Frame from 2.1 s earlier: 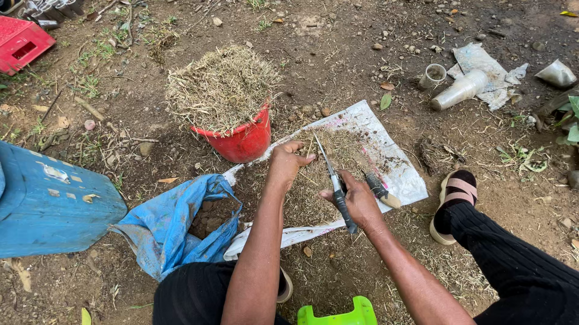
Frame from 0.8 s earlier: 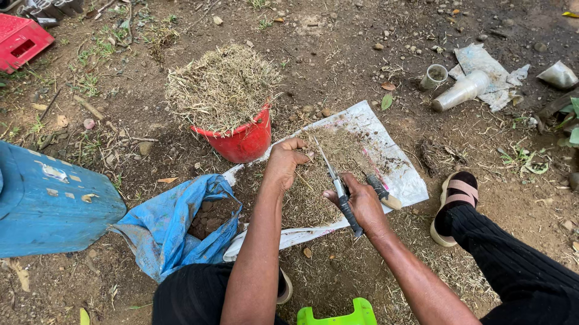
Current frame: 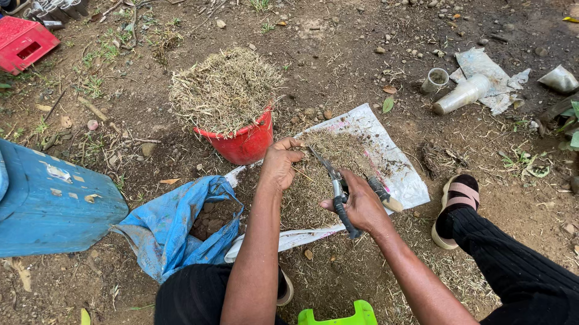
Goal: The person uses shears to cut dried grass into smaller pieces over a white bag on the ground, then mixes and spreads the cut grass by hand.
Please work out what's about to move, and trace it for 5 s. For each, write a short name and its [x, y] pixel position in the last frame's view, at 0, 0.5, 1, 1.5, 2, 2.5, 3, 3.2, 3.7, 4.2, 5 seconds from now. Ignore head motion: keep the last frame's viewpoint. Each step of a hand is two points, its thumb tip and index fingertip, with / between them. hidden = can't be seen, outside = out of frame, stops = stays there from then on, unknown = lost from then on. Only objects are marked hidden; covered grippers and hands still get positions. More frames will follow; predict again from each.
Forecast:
left hand: [303, 154]/[304, 144] [304, 157]/[305, 145] [296, 153]/[297, 142] [315, 156]/[314, 146] [309, 149]/[308, 138] [312, 154]/[308, 147] [317, 152]/[314, 144] [315, 151]/[311, 143] [302, 147]/[303, 139] [304, 150]/[301, 144] [299, 148]/[297, 142]
right hand: [320, 206]/[343, 168] [325, 196]/[338, 183] [332, 210]/[341, 176] [318, 202]/[338, 174] [329, 195]/[341, 176] [319, 203]/[338, 169] [324, 193]/[336, 183] [325, 195]/[336, 182] [326, 198]/[337, 174] [321, 204]/[342, 169] [328, 197]/[344, 165]

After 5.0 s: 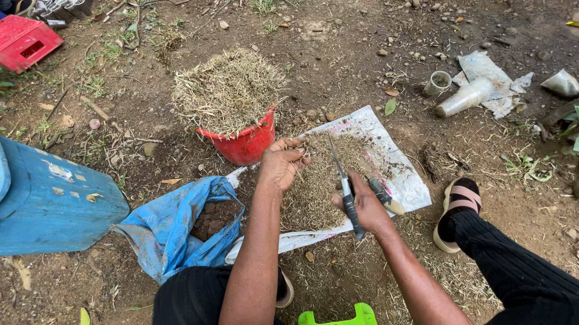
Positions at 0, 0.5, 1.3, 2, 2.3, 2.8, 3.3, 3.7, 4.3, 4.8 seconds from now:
shears with dark handles: [346, 186] [337, 186] [338, 190] [339, 186] [341, 191] [356, 197] [372, 214] [375, 211] stops
left hand: [301, 149]/[298, 143] [310, 155]/[309, 149] [303, 149]/[302, 140] [306, 151]/[305, 143] [304, 152]/[304, 140] [312, 160]/[307, 143] [299, 189]/[295, 183] [341, 175]/[342, 162] [358, 180]/[356, 169] [356, 195]/[368, 184]
right hand: [329, 197]/[346, 166] [321, 196]/[338, 172] [320, 212]/[342, 168] [323, 195]/[334, 179] [325, 207]/[339, 172] [343, 203]/[356, 188] [365, 214]/[365, 223] [370, 210]/[367, 217] stops

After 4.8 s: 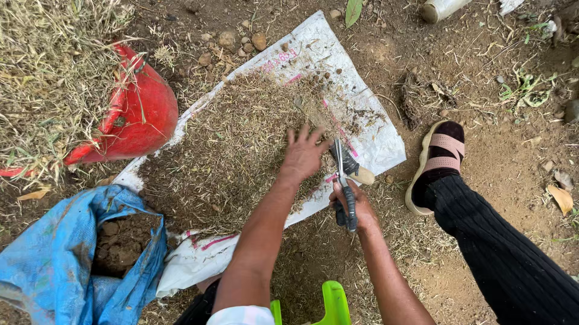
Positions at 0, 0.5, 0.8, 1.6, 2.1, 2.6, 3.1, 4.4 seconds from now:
shears with dark handles: [343, 181] [326, 184] [322, 191] [318, 190] [312, 192] stops
pile of cut grass: [246, 149] [244, 147] [238, 158] [229, 161] [235, 157] stops
left hand: [315, 158]/[329, 139] [260, 165]/[257, 151] [293, 200]/[307, 178] [269, 147]/[261, 127] [283, 203]/[282, 174] [243, 165]/[247, 147] [280, 207]/[287, 183] [232, 161]/[228, 146]
right hand: [335, 185]/[334, 184] [317, 190]/[320, 186] [312, 198]/[315, 194] [308, 198]/[314, 194] [301, 199]/[309, 195] [299, 201]/[305, 197] [304, 195]/[308, 199] [301, 196]/[304, 195]

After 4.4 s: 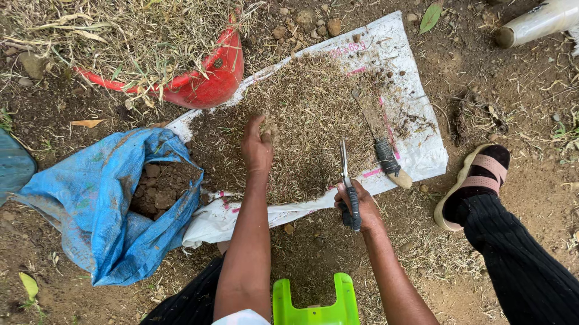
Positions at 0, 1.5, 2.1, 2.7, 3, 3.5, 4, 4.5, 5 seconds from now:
shears with dark handles: [346, 181] [340, 215] [337, 202] [343, 195] [372, 206] [345, 225] [360, 220] [337, 244] [351, 231]
pile of cut grass: [294, 131] outside stops
handful of dried grass: [269, 128] [290, 140] [286, 138] [287, 110] [281, 89] [279, 109] [251, 116] [275, 120] [265, 123]
left hand: [272, 136]/[272, 120] [287, 136]/[303, 123] [287, 136]/[295, 110] [293, 106]/[301, 91] [281, 89]/[296, 55] [274, 118]/[296, 78] [250, 106]/[263, 68] [272, 118]/[283, 92] [260, 114]/[271, 81]
right hand: [339, 185]/[338, 185] [316, 243]/[351, 185] [311, 239]/[345, 171] [313, 222]/[351, 162] [344, 252]/[371, 157] [309, 261]/[345, 189] [322, 264]/[361, 166] [288, 294]/[350, 184] [316, 259]/[340, 202]

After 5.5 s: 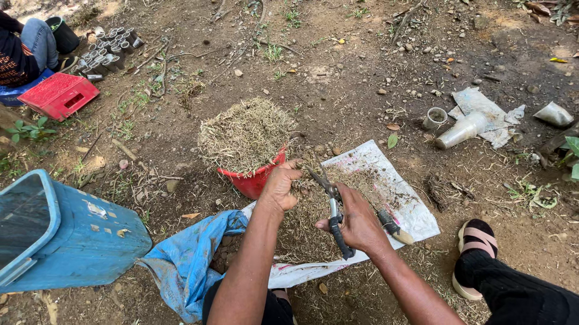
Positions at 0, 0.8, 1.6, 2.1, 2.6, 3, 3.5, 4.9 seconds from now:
handful of dried grass: [304, 172] [307, 169] [308, 164] [305, 172] [308, 170] [300, 175] [293, 175] [293, 175]
left hand: [303, 172]/[306, 161] [305, 175]/[308, 159] [305, 166]/[307, 155] [306, 170]/[305, 159] [311, 169]/[313, 159] [301, 178]/[305, 166] [295, 170]/[295, 163] [290, 173]/[293, 159]
right hand: [314, 228]/[337, 183] [323, 216]/[337, 199] [320, 222]/[340, 185] [317, 225]/[336, 182] [326, 216]/[339, 185] [320, 217]/[331, 189] [321, 210]/[330, 195] [311, 225]/[327, 183]

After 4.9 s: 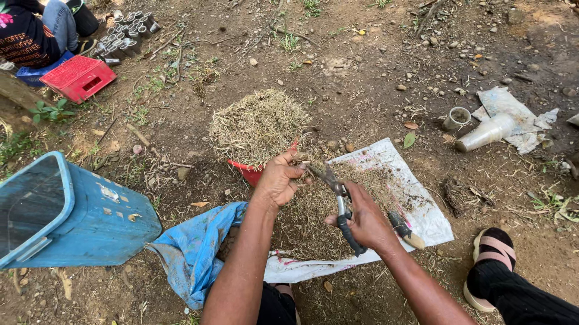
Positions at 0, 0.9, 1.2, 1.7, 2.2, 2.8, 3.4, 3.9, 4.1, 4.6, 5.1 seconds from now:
shears with dark handles: [341, 204] [341, 200] [343, 198] [342, 206] [344, 202] [342, 199] [347, 197] [337, 201] [341, 199] [338, 200] [348, 190]
left hand: [304, 166]/[307, 153] [310, 173]/[311, 160] [312, 174]/[313, 162] [302, 168]/[304, 153] [311, 170]/[309, 158] [310, 174]/[311, 162] [295, 164]/[295, 153] [310, 173]/[309, 163] [311, 172]/[308, 162] [311, 175]/[311, 166] [295, 164]/[294, 153]
right hand: [322, 221]/[341, 179] [321, 216]/[341, 177] [328, 203]/[339, 192] [325, 223]/[341, 180] [325, 210]/[339, 186] [326, 207]/[339, 185] [330, 212]/[339, 185] [316, 217]/[337, 177] [324, 208]/[337, 184] [314, 221]/[335, 179] [332, 208]/[338, 175]

